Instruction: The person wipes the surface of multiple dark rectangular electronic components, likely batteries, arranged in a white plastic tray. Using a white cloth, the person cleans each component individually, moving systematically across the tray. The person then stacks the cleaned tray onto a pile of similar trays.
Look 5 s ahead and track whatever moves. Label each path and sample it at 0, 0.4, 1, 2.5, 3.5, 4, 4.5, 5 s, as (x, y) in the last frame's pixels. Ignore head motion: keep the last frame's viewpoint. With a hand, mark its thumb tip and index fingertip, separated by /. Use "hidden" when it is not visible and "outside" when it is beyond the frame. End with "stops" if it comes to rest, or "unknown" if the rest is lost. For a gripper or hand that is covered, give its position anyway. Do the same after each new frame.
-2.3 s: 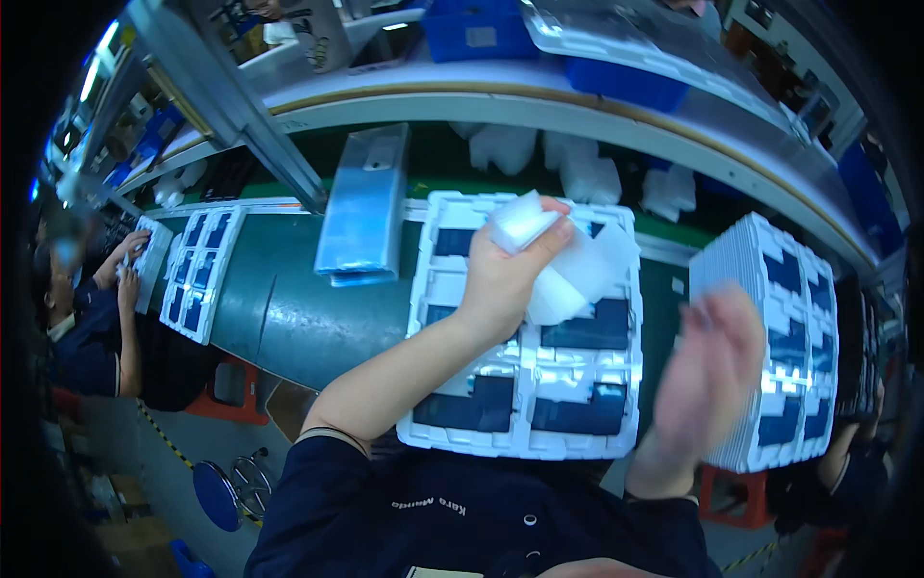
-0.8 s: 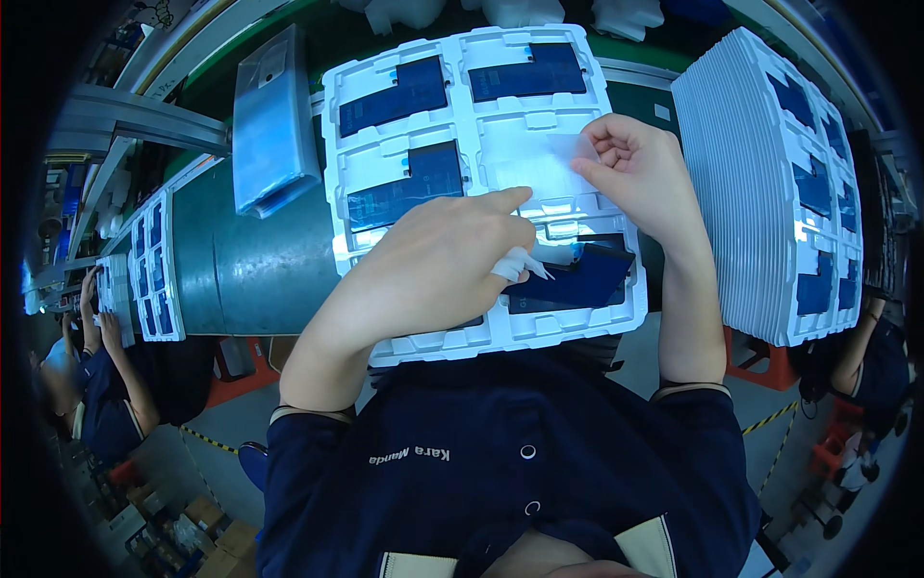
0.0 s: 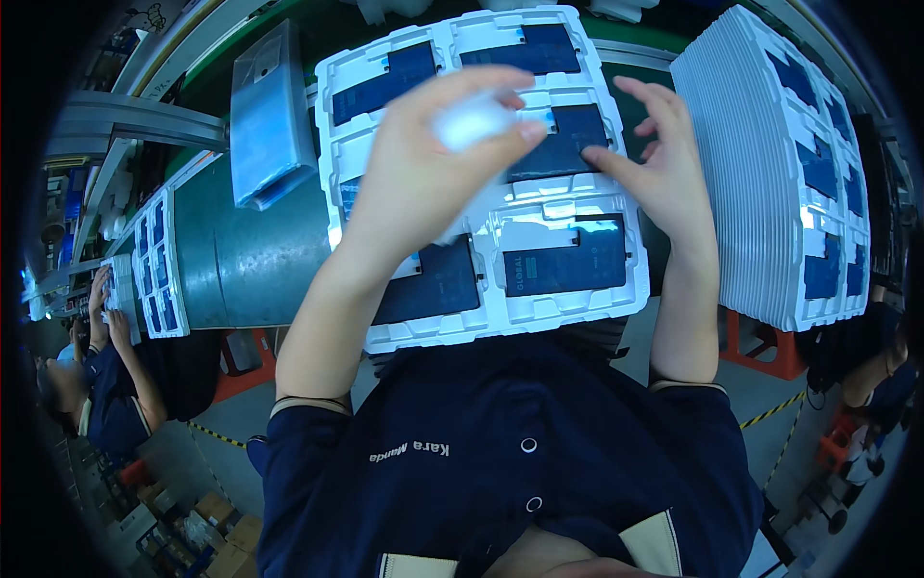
bunch of white foam sheets: (471, 130) (509, 244) (512, 267) (523, 357) (413, 265) (386, 273) (333, 290) (291, 295)
white plastic battery tray: (832, 173) (832, 173) (832, 173) (832, 173) (828, 194) (854, 204) (849, 167) (672, 136)
dark L-shaped battery: (566, 263) (566, 263) (566, 263) (578, 334) (568, 265) (568, 265) (568, 265) hidden
dark L-shaped battery: (822, 270) (822, 270) (822, 270) (822, 270) (822, 270) (856, 263) (848, 263) (632, 294)
dark L-shaped battery: (817, 169) (817, 169) (817, 169) (817, 169) (817, 169) (826, 159) (832, 151) (592, 125)
dark L-shaped battery: (791, 77) (791, 77) (791, 77) (791, 77) hidden hidden (797, 71) (551, 19)
dark L-shaped battery: (837, 118) (837, 118) (837, 118) (837, 118) hidden hidden (850, 116) (670, 21)
dark L-shaped battery: (855, 192) (855, 192) (855, 192) (855, 192) (855, 192) (867, 183) (871, 183) (745, 129)
dark L-shaped battery: (856, 272) (856, 272) (856, 272) (856, 272) (856, 272) (882, 267) (883, 271) (775, 273)
thin white foam sheet: hidden hidden (579, 230) (560, 262) hidden hidden hidden hidden
left hand: (526, 141)/(514, 97) (520, 210)/(503, 154) (492, 204)/(508, 182) (495, 352)/(513, 339) (450, 253)/(456, 215) (425, 255)/(426, 227) (370, 268)/(365, 238) (316, 271)/(311, 243)
right hand: (598, 153)/(620, 85) (556, 251)/(581, 179) (631, 229)/(630, 206) (612, 253)/(609, 215) (870, 342)/(863, 306) (870, 344)/(866, 321) (880, 288)/(874, 260) (762, 328)/(755, 271)

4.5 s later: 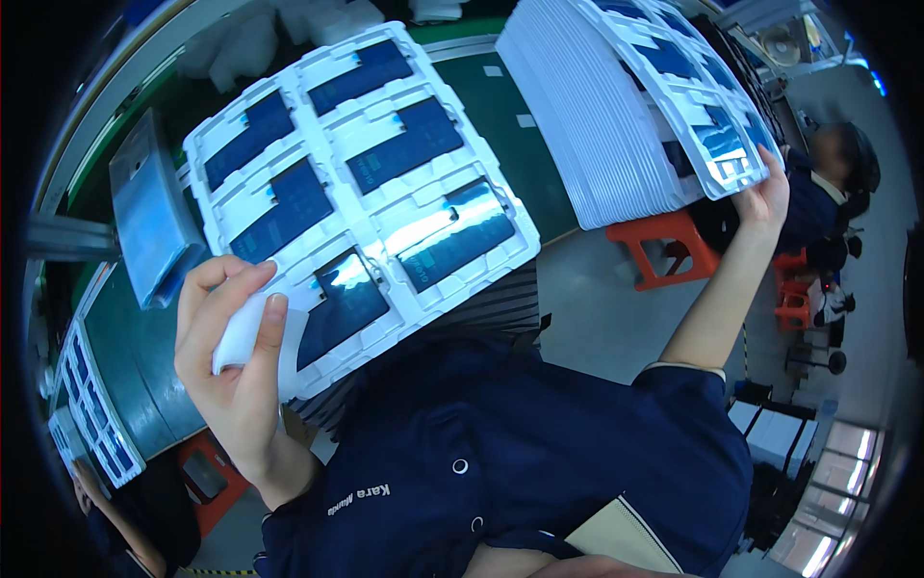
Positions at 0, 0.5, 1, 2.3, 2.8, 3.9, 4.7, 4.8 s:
bunch of white foam sheets: (253, 335) (217, 365) (253, 332) (222, 370) (222, 372) (219, 398) (350, 464) (345, 443)
white plastic battery tray: (690, 65) (513, 96) (356, 178) (346, 182) stops
dark L-shaped battery: (719, 140) (517, 245) (365, 313) (331, 312) (330, 317) (306, 333) (383, 432) (372, 403)
dark L-shaped battery: (668, 58) (435, 114) (303, 208) (264, 231) stops
dark L-shaped battery: (621, 7) (373, 41) (248, 144) (238, 146) stops
dark L-shaped battery: (679, 22) outside (350, 71) (361, 76) stops
dark L-shaped battery: (718, 69) (561, 67) (397, 134) (382, 158) stops
dark L-shaped battery: (758, 133) (640, 174) (482, 223) (402, 262) stops
thin white foam sheet: hidden hidden hidden hidden hidden (367, 195) (338, 312) (330, 317)
left hand: (280, 303)/(267, 273) (232, 331)/(220, 305) (271, 317)/(240, 275) (205, 332)/(191, 295) (186, 343)/(178, 301) (249, 385)/(221, 329) (341, 447)/(321, 444) (340, 433)/(316, 434)
right hand: (760, 147)/(745, 127) (658, 217)/(628, 173) (506, 264)/(479, 228) (352, 375)/(279, 332) (363, 391)/(330, 358) (418, 213)/(407, 199) (369, 296)/(364, 276) (372, 297)/(367, 279)

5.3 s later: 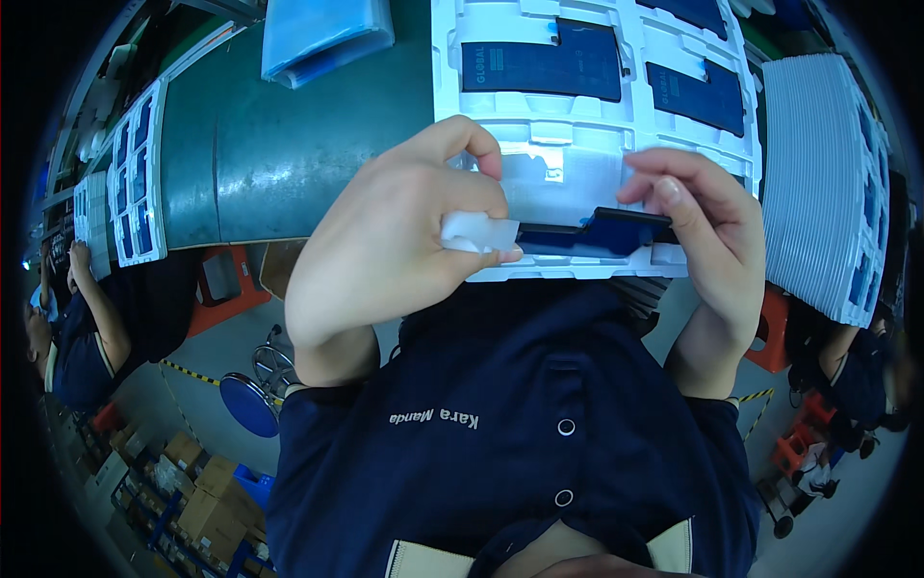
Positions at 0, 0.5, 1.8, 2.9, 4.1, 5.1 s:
bunch of white foam sheets: (476, 233) (422, 172) (452, 33) (475, 161) outside outside
dark L-shaped battery: (592, 234) (549, 206) stops
dark L-shaped battery: (543, 65) (543, 65) (543, 65) (576, 174) (554, 69) (554, 69)
thin white foam sheet: hidden hidden (538, 15) (539, 57) hidden hidden
left hand: (493, 261)/(482, 229) (470, 185)/(475, 98) outside (468, 178)/(473, 158) outside outside
right hand: (664, 178)/(644, 144) (624, 210)/(633, 175) (598, 9)/(581, 16) (585, 66)/(581, 41) outside outside

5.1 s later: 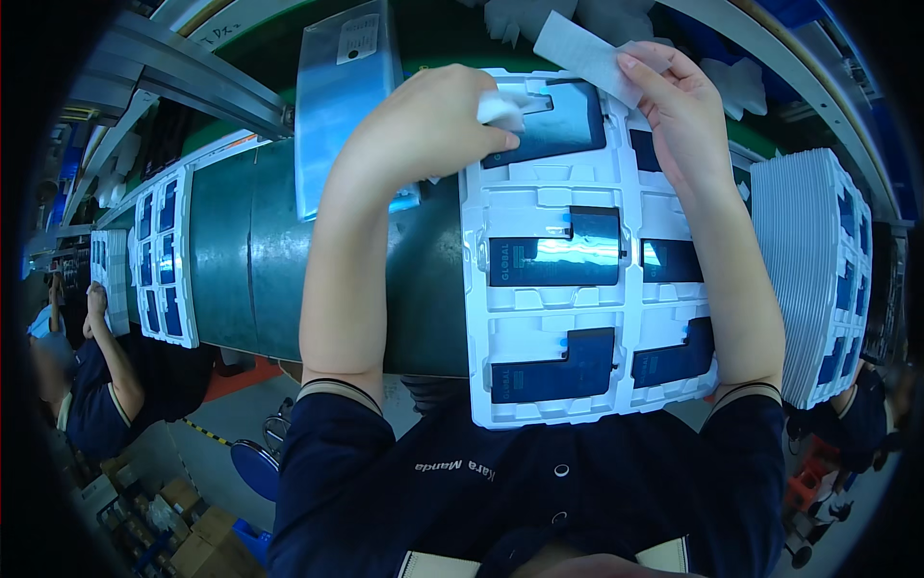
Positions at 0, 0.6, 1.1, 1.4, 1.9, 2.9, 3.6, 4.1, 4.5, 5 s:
bunch of white foam sheets: (500, 110) (443, 178) (461, 171) (482, 90) (495, 59) (604, 115) (620, 231) (624, 213) (633, 126) (659, 124)
dark L-shaped battery: (549, 127) (526, 244) (530, 233) (564, 117) (574, 137) stops
dark L-shaped battery: (645, 150) (645, 150) (645, 150) (645, 150) (645, 150) (645, 150) (687, 281) (688, 244) (695, 147) (734, 175)
thin white foam sheet: (595, 58) (545, 128) (545, 129) hidden hidden hidden hidden hidden hidden hidden
thin white foam sheet: hidden hidden hidden hidden hidden (678, 86) (670, 129) (665, 140) hidden hidden
left hand: (509, 153)/(492, 125) (447, 211)/(460, 199) (466, 202)/(470, 190) (514, 131)/(501, 112) (550, 75)/(546, 53) (661, 100)/(640, 78) (628, 229)/(636, 216) (629, 230)/(629, 208) (645, 153)/(626, 130) (683, 58)/(669, 43)
right hand: (628, 65)/(622, 51) (572, 118)/(578, 101) (572, 125)/(579, 96) (622, 74)/(611, 52) (597, 94)/(592, 61) (719, 104)/(713, 91) (706, 119)/(704, 108) (681, 147)/(682, 120) (715, 131)/(700, 103) (707, 130)/(691, 99)

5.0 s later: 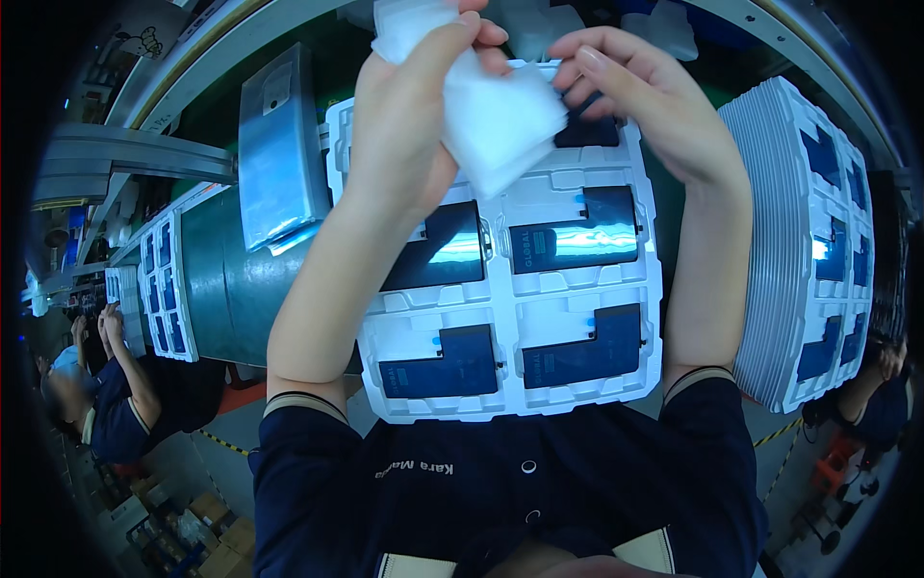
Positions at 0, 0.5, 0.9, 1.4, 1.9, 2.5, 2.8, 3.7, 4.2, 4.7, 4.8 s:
bunch of white foam sheets: (484, 101) (489, 94) (493, 105) (478, 221) (540, 276) (516, 348) (510, 327) (491, 329) (493, 369) (551, 366) (553, 376)
dark L-shaped battery: (576, 237) (576, 237) (576, 237) (576, 237) (597, 237) (588, 335) (588, 323) (573, 219) stops
dark L-shaped battery: (583, 354) (583, 354) (583, 354) (583, 354) (583, 354) (583, 354) (583, 354) (583, 354) (583, 354) (596, 342) (607, 344)
thin white foam sheet: hidden (533, 51) (547, 67) (626, 108) (627, 121) (572, 235) (562, 224) hidden hidden hidden hidden
thin white foam sheet: hidden hidden hidden hidden hidden hidden hidden hidden (539, 383) (657, 308) (670, 293)
left hand: (474, 21)/(480, 10) (458, 23)/(477, 18) (475, 39)/(497, 46) (487, 225)/(509, 181) (510, 283)/(520, 263) (498, 342)/(502, 336) (515, 323)/(508, 313) (465, 261)/(496, 226) (483, 343)/(505, 315) (533, 379)/(535, 351) (532, 384)/(537, 366)
right hand: (564, 87)/(555, 58) (537, 73)/(542, 64) (605, 63)/(595, 46) (666, 133)/(667, 121) (671, 148)/(673, 130) (616, 224)/(619, 210) (621, 213)/(617, 177) (577, 344)/(596, 262) (581, 350)/(577, 332) (698, 309)/(712, 287) (705, 300)/(719, 278)

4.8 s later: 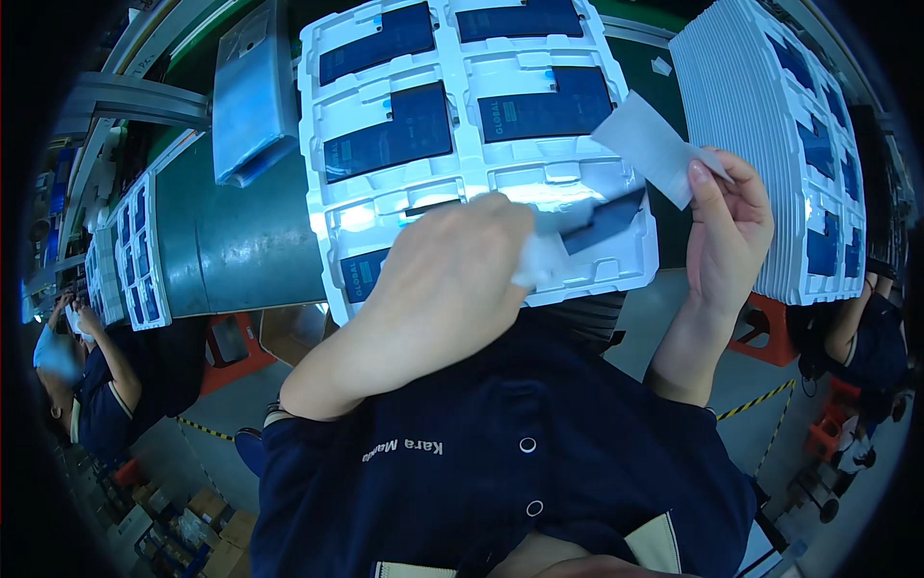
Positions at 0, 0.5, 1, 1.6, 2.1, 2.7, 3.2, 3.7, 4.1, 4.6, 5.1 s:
bunch of white foam sheets: (539, 260) (522, 364) (510, 286) (534, 261) (474, 264) (312, 260) (257, 252) (310, 236) (330, 219) (281, 297) (280, 310)
white plastic battery tray: (832, 152) (832, 152) (832, 152) (832, 152) (832, 152) (844, 158) (741, 95) (477, 120) (475, 116) (366, 144) (366, 144)
dark L-shaped battery: (595, 227) (585, 342) (588, 271) (566, 233) (566, 233) (566, 233) (566, 233) hidden hidden hidden hidden
thin white foam sheet: (654, 147) (555, 226) (561, 218) hidden hidden hidden hidden hidden hidden hidden hidden
left hand: (515, 272)/(519, 248) (477, 352)/(503, 343) (511, 293)/(512, 276) (517, 262)/(557, 220) (470, 270)/(525, 211) (361, 249)/(353, 190) (293, 226)/(284, 190) (333, 227)/(308, 174) (341, 206)/(317, 165) (238, 278)/(240, 217) (274, 308)/(243, 264)
right hand: (694, 173)/(704, 150) (609, 222)/(610, 206) (680, 205)/(691, 161) (852, 319)/(843, 281) (872, 313)/(864, 274) (885, 296)/(880, 264) (792, 305)/(785, 238) (567, 301)/(541, 254) (569, 284)/(519, 356) (325, 317)/(334, 217) (361, 203)/(334, 203)

